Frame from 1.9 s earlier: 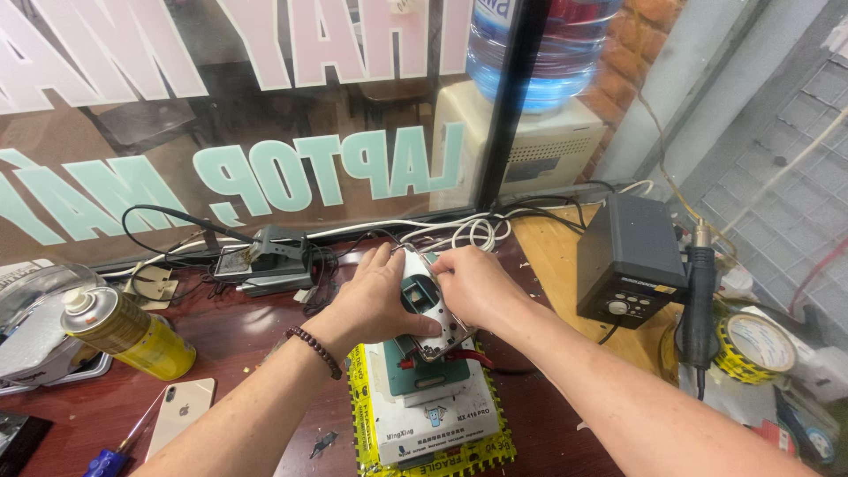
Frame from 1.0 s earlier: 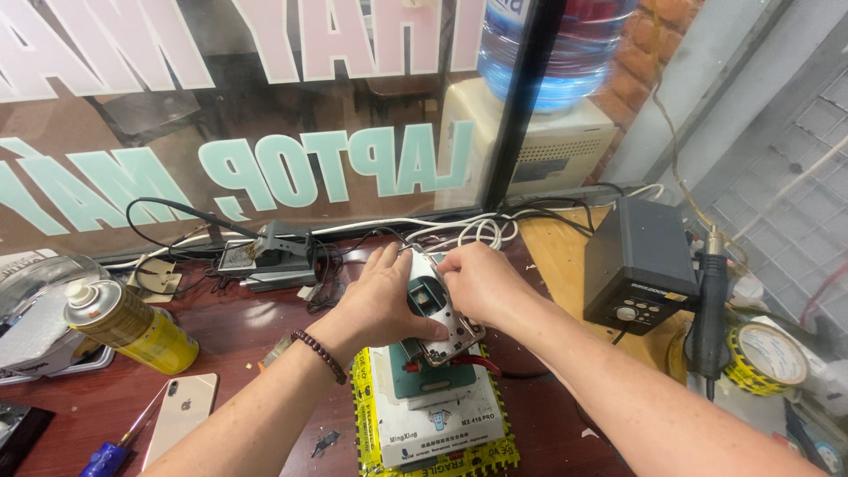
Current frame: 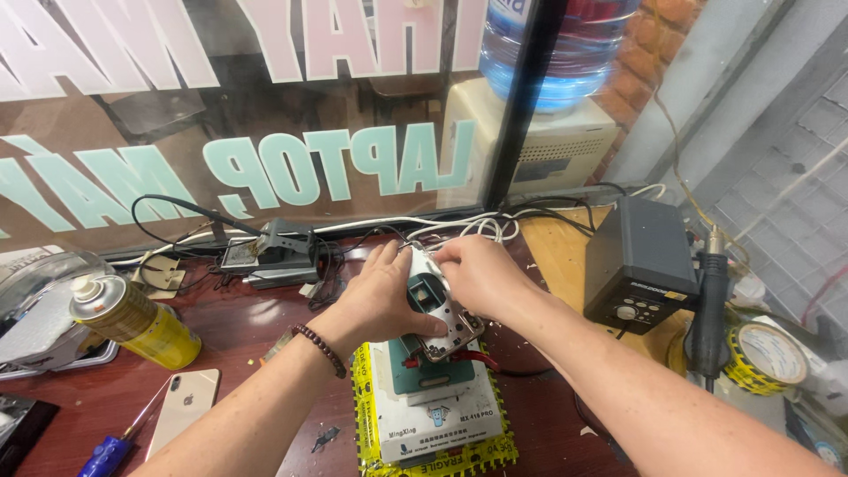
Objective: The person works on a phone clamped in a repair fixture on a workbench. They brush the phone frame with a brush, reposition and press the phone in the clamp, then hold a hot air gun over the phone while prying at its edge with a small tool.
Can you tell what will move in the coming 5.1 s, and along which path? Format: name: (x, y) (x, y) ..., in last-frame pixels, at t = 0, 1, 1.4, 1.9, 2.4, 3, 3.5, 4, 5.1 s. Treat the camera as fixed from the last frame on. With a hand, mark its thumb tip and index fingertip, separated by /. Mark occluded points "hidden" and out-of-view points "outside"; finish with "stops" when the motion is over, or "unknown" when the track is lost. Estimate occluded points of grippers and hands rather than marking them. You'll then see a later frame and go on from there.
thin metal scraper knife: (429, 257) (473, 311) (436, 264) (437, 267) (438, 265) (436, 265) (434, 262) (430, 258) (419, 247)
right hand: (444, 265)/(433, 263) (452, 289)/(441, 281) (442, 279)/(433, 270) (443, 280)/(434, 271) (444, 278)/(435, 267) (443, 276)/(434, 266) (442, 274)/(432, 270) (441, 273)/(430, 266) (435, 263)/(422, 261)

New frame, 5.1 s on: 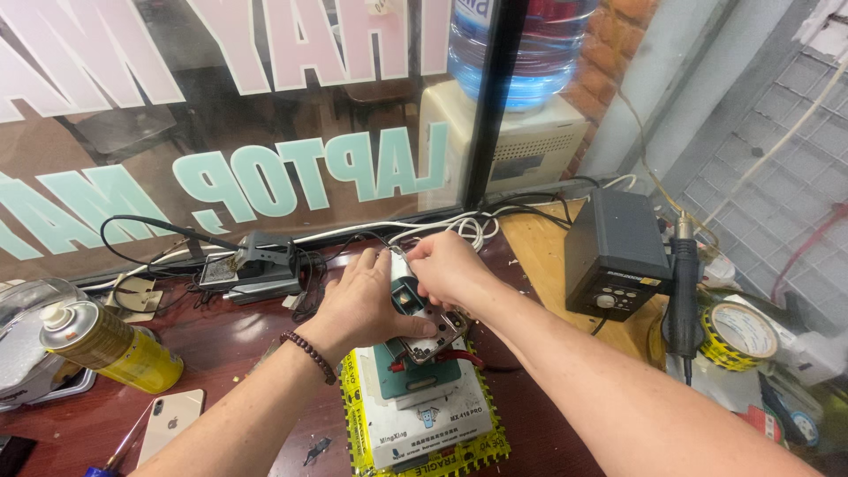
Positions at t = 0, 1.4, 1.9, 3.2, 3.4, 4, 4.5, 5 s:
orange-handled paint brush: (265, 358) (265, 358) (265, 358) (423, 184) (437, 205) (427, 244) (485, 261) (518, 236)
thin metal scraper knife: (401, 252) (427, 253) (455, 255) (460, 206) (461, 198) (434, 220) (479, 218) (516, 200)
left hand: (431, 341)/(390, 260) (434, 346)/(402, 246) (300, 301)/(288, 304) (334, 224)/(347, 256) (353, 269)/(353, 271) (394, 316)/(366, 263) (394, 317)/(360, 267) (393, 316)/(359, 264)
right hand: (419, 266)/(406, 265) (435, 266)/(425, 253) (465, 261)/(458, 278) (399, 208)/(405, 199) (417, 218)/(429, 220) (423, 255)/(423, 250) (470, 251)/(460, 252) (500, 223)/(491, 222)

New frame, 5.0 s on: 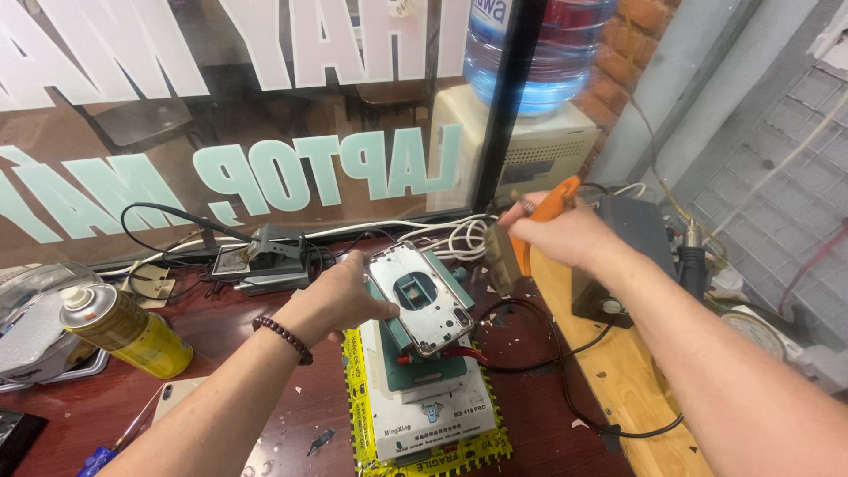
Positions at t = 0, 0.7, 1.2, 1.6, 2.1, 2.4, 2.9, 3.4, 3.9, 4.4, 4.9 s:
orange-handled paint brush: (525, 238) (470, 291) (473, 237) (469, 233) (499, 212) (441, 252) (448, 280) (445, 294) (453, 285) (440, 289) (425, 263)
thin metal scraper knife: (523, 203) (483, 252) (493, 203) (492, 198) (522, 179) (455, 212) (460, 235) (458, 250) (476, 245) (463, 250) (444, 225)
left hand: (398, 313)/(365, 261) (395, 311)/(362, 258) (396, 313)/(368, 253) (399, 313)/(370, 254) (400, 313)/(372, 253) (399, 316)/(372, 253) (383, 338)/(360, 263) (362, 300)/(344, 313) (379, 299)/(377, 311) (374, 318)/(378, 302) (369, 316)/(364, 316)
right hand: (507, 225)/(498, 225) (475, 268)/(467, 268) (468, 218)/(463, 216) (466, 214)/(465, 213) (491, 195)/(489, 195) (436, 234)/(434, 237) (442, 257)/(449, 266) (445, 276)/(439, 275) (459, 268)/(454, 268) (444, 266)/(439, 268) (425, 246)/(425, 245)

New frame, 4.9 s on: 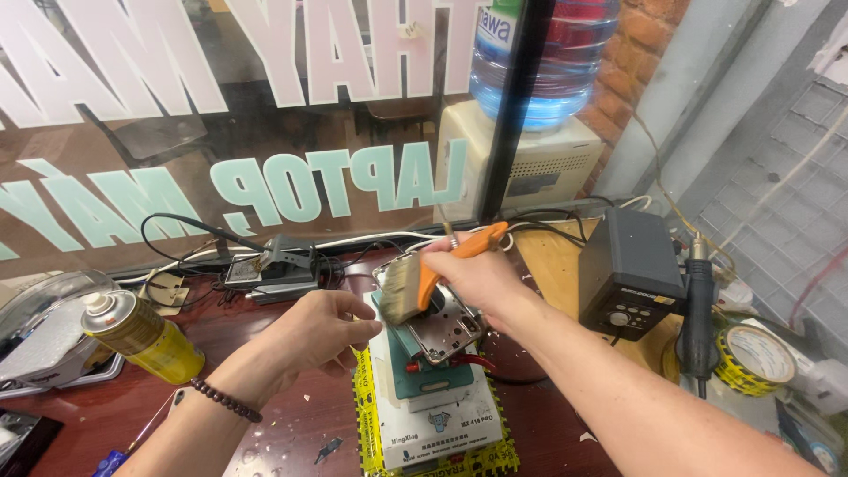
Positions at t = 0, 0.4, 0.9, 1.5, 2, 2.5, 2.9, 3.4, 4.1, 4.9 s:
orange-handled paint brush: (432, 273) (432, 269) (376, 289) (265, 458) (273, 469) stops
thin metal scraper knife: (450, 236) (453, 229) (385, 233) (438, 315) (445, 323) (419, 300) (418, 321) (419, 325) (428, 330) (428, 330)
left hand: (376, 326)/(371, 325) (388, 322)/(382, 324) (384, 305)/(365, 243) (304, 369)/(288, 365) (397, 261)/(402, 270) (367, 254)/(375, 267) (388, 307)/(382, 273) (391, 309)/(375, 267) (391, 313)/(362, 260) (393, 313)/(369, 261)
right hand: (432, 256)/(432, 256) (435, 251)/(435, 251) (364, 274)/(365, 276) (426, 290)/(408, 293) (425, 295)/(408, 307) (432, 315)/(417, 293) (425, 333)/(407, 309) (427, 333)/(402, 315) (433, 341)/(406, 322) (431, 340)/(406, 323)

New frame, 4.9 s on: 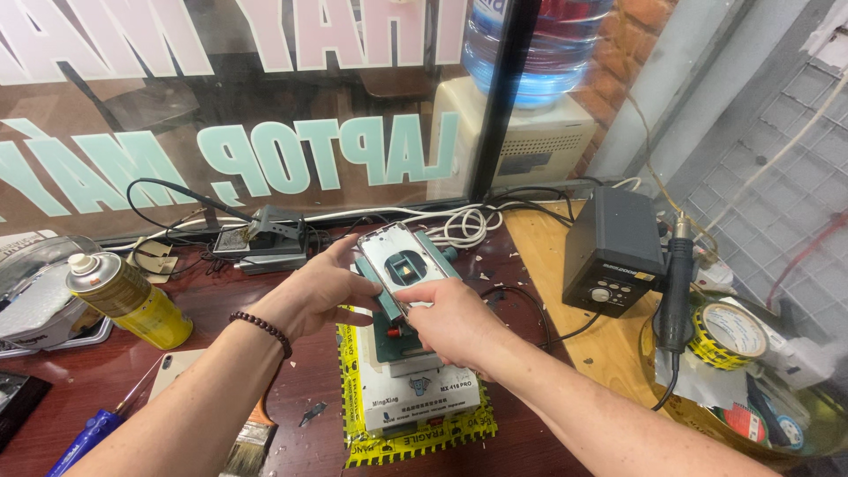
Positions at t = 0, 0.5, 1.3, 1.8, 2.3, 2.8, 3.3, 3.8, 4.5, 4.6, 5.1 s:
thin metal scraper knife: (416, 305) (411, 302) (402, 293) (407, 295) (386, 279) (387, 281) (384, 274) (377, 259) (382, 260) (380, 261) (401, 287)
left hand: (382, 287)/(360, 237) (377, 287)/(358, 240) (376, 288)/(361, 239) (377, 290)/(360, 241) (380, 289)/(361, 240) (377, 291)/(358, 240) (379, 290)/(359, 239) (385, 292)/(366, 241) (390, 294)/(372, 244) (389, 294)/(370, 245) (390, 291)/(377, 241)
right hand: (418, 314)/(395, 297) (412, 310)/(388, 293) (403, 299)/(381, 287) (396, 297)/(378, 284) (397, 286)/(374, 276) (400, 288)/(378, 278) (391, 279)/(372, 270) (392, 268)/(370, 259) (385, 263)/(369, 250) (383, 261)/(365, 246) (409, 291)/(390, 284)

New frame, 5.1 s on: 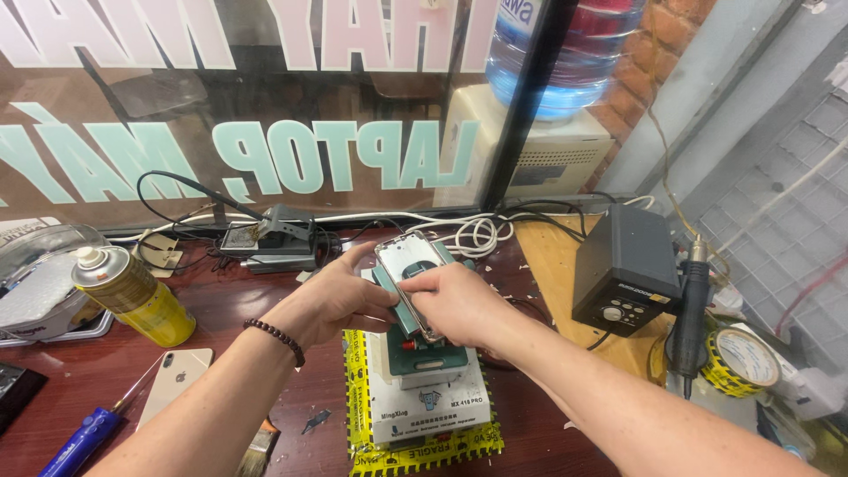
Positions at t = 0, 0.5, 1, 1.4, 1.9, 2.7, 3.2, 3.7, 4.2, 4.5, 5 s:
thin metal scraper knife: (408, 293) (414, 297) (409, 290) (407, 271) (408, 292) (401, 289) (401, 289) (398, 288) stops
right hand: (416, 298)/(396, 290) (413, 302)/(399, 292) (415, 295)/(399, 285) (415, 281)/(400, 271) (414, 301)/(398, 293) (407, 295)/(388, 284) (407, 293)/(392, 287) (398, 286)/(382, 277) (403, 289)/(385, 281) (404, 290)/(388, 284) (401, 287)/(382, 281)

